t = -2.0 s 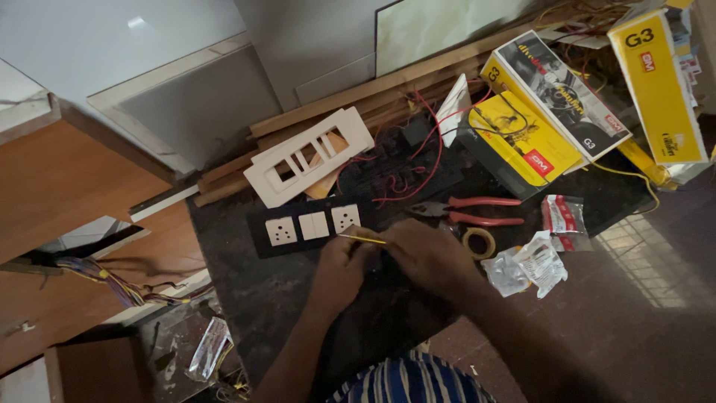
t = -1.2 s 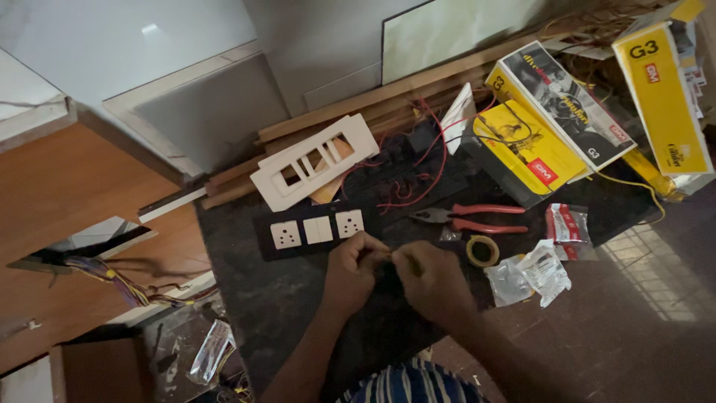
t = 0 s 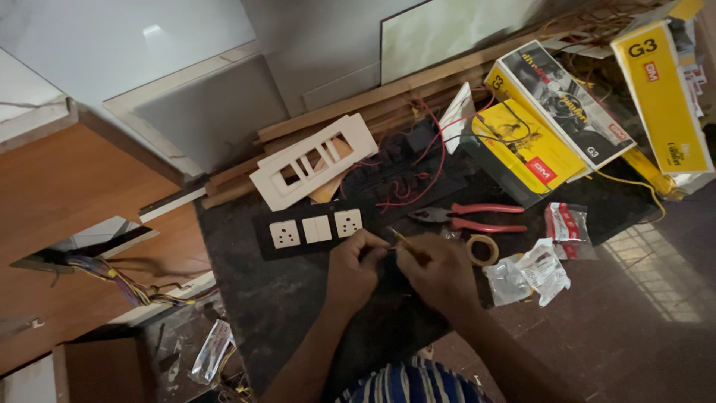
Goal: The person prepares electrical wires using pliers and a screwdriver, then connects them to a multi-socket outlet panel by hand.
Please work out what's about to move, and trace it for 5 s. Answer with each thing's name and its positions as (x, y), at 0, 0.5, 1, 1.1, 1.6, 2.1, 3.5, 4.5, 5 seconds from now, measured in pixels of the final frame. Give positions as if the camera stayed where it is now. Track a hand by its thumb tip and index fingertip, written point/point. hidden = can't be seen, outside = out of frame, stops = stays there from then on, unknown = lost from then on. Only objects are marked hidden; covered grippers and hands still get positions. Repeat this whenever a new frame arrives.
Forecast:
yellow screwdriver: (412, 249) (426, 227) (419, 224) (411, 218) (409, 233) (413, 241) (441, 249) (416, 247) (406, 251)
short red wire: (389, 247) (384, 245) (386, 244) (384, 249) (364, 265) (371, 261) (367, 261) stops
left hand: (384, 249)/(385, 246) (379, 248)/(379, 244) (380, 251)/(381, 250) (377, 255)/(375, 254) (373, 265)/(368, 263) stops
right hand: (401, 254)/(404, 247) (398, 250)/(394, 247) (396, 246)/(395, 245) (396, 245)/(396, 244) (398, 269)/(413, 240) (412, 278)/(417, 249) (441, 261)/(442, 248) (419, 258)/(420, 253) (414, 261)/(411, 250)

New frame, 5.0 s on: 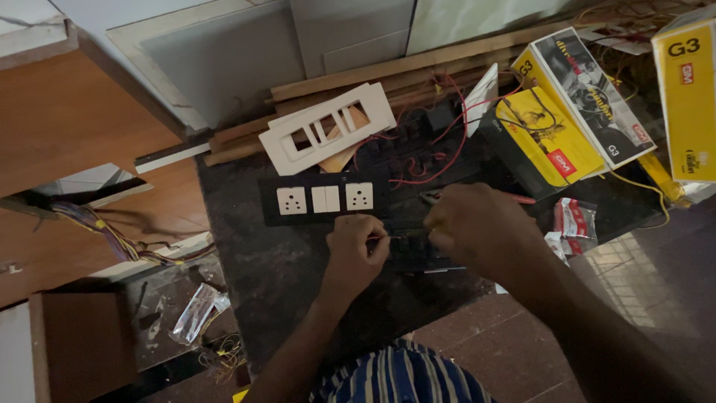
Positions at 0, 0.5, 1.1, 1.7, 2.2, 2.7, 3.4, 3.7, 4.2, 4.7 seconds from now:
black socket panel with rear terminals: (407, 250) (407, 250) (407, 250) (407, 250) (407, 250) (407, 250) (407, 250) (407, 250) (413, 246) (402, 224)
short red wire: (376, 237) (379, 238) (378, 235) (377, 236) (376, 236) (377, 237) (386, 234) (387, 234) (395, 232) hidden
left hand: (385, 239)/(383, 234) (387, 240)/(384, 235) (388, 238)/(385, 232) (388, 238)/(384, 234) (389, 238)/(384, 233) (388, 238)/(384, 234) (397, 237)/(394, 232) (399, 237)/(396, 233) (403, 266)/(401, 221) (400, 255)/(380, 208)
right hand: (436, 239)/(433, 228) (436, 244)/(436, 237) (416, 229)/(411, 218) (421, 231)/(425, 227) (414, 236)/(418, 221) (413, 227)/(426, 213) (424, 223)/(425, 215) (428, 226)/(426, 213) (434, 226)/(430, 214) (432, 252)/(440, 240)

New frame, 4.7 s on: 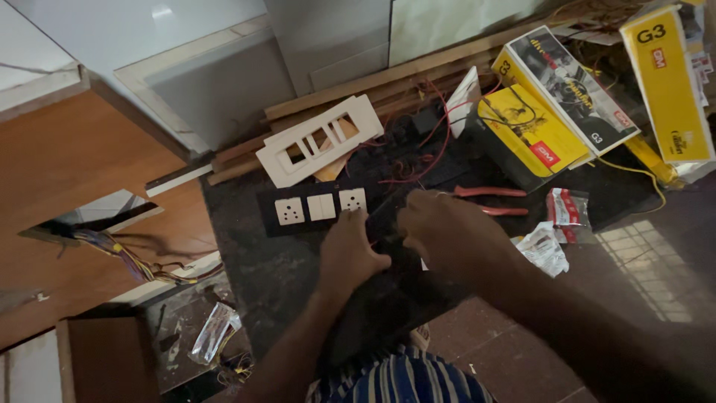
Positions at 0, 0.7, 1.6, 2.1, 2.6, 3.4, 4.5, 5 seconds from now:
yellow screwdriver: hidden (408, 246) (410, 246) (422, 251) (421, 253) (419, 256) (415, 250) (414, 258)
left hand: (387, 256)/(365, 213) (386, 252)/(365, 217) (383, 262)/(359, 216) (382, 259)/(361, 221) (376, 253)/(363, 229) (375, 255)/(361, 232) (376, 252)/(361, 229) (376, 262)/(363, 238)
right hand: (410, 247)/(416, 236) (421, 266)/(435, 262) (408, 264)/(429, 267) (412, 265)/(426, 256) (415, 285)/(423, 270) (419, 261)/(432, 271) (427, 281)/(415, 259) (410, 257)/(433, 270)

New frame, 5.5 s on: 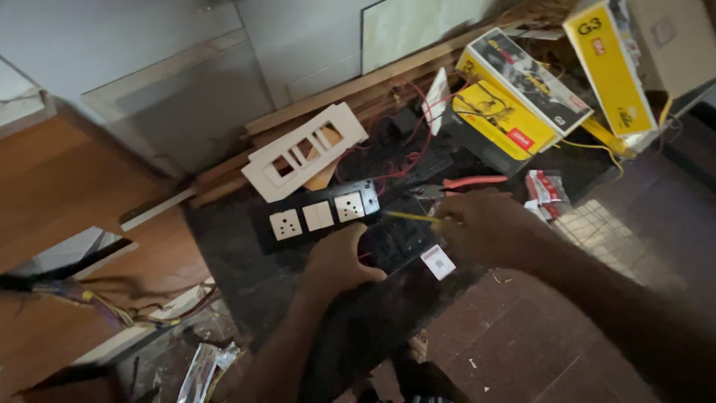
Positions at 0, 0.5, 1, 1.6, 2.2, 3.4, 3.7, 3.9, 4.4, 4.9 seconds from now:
red-handled pliers: (455, 187) (455, 187) (455, 187) (458, 188) (455, 192) (432, 217) (435, 218) (440, 218) (441, 210) (424, 211)
long red wire: (422, 153) (422, 153) (422, 135) (395, 138) (405, 138) (418, 139) (415, 142) (416, 143) (413, 144) (408, 146)
left hand: (381, 275)/(366, 235) (368, 246)/(366, 244) (371, 238)/(362, 231) (337, 169)/(332, 161) (359, 163)/(366, 158) (408, 193)/(401, 196) (410, 196)/(400, 201) (420, 192)/(411, 198) (439, 209)/(398, 212) (406, 198)/(385, 206)
right hand: (441, 232)/(446, 230) (434, 221)/(432, 210) (414, 177)/(420, 173) (462, 197)/(456, 172) (457, 209)/(453, 178) (436, 240)/(432, 239) (440, 237)/(440, 238) (437, 231)/(446, 235) (444, 229)/(457, 233) (428, 228)/(432, 230)

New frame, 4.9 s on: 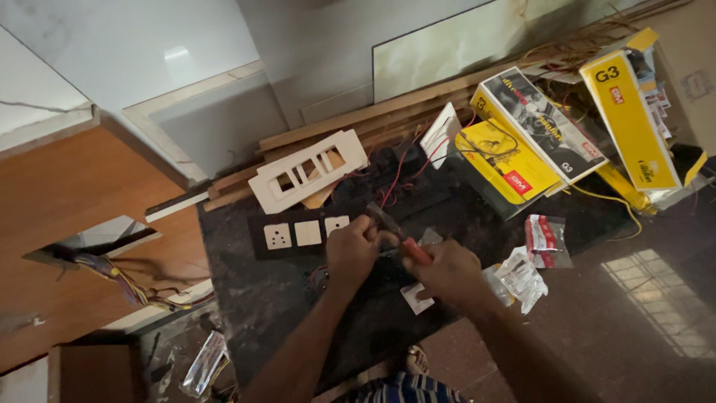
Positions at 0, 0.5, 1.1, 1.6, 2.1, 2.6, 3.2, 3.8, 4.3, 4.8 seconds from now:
yellow screwdriver: (424, 257) (424, 257) (424, 257) (420, 251) (432, 217) (387, 255) (421, 264) (427, 266) stops
red-handled pliers: (409, 245) (407, 245) (451, 218) (453, 224) stops
long red wire: (393, 182) (396, 182) (391, 190) (407, 197) (404, 203) (405, 198) (409, 198) (403, 197) stops
left hand: (390, 231)/(370, 236) (388, 227)/(366, 237) (356, 218)/(359, 220) (363, 231)/(364, 230) (365, 242)/(369, 231) (374, 242)/(380, 238) (368, 251)/(375, 243) stops
right hand: (405, 264)/(413, 266) (401, 249)/(400, 259) (448, 229)/(457, 213) (430, 231)/(434, 221) (435, 231)/(436, 228) (391, 251)/(382, 237) (392, 262)/(396, 265) (400, 259)/(397, 277) (395, 266)/(396, 269) (389, 255)/(394, 254)

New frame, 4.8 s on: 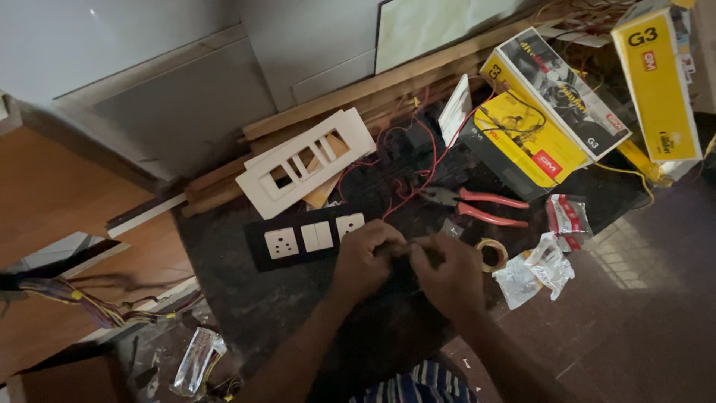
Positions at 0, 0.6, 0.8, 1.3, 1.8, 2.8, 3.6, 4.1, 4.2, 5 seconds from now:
long red wire: (428, 180) (427, 181) (436, 193) (421, 178) (425, 186) (424, 189) (422, 189) (421, 191) (423, 190) (432, 193)
left hand: (395, 245)/(402, 243) (406, 248)/(406, 244) (400, 230)/(395, 228) (407, 240)/(403, 236) (405, 249)/(399, 240) (405, 250)/(399, 241) (407, 251)/(398, 244) (406, 250)/(398, 243) (406, 252)/(398, 242) (403, 248)/(400, 237)
right hand: (417, 249)/(421, 246) (418, 259)/(417, 253) (433, 246)/(434, 243) (415, 255)/(418, 249) (419, 266)/(431, 248) (467, 272)/(453, 250) (445, 277)/(451, 271) (430, 266)/(434, 263) (423, 264)/(427, 262) (426, 267)/(436, 260)

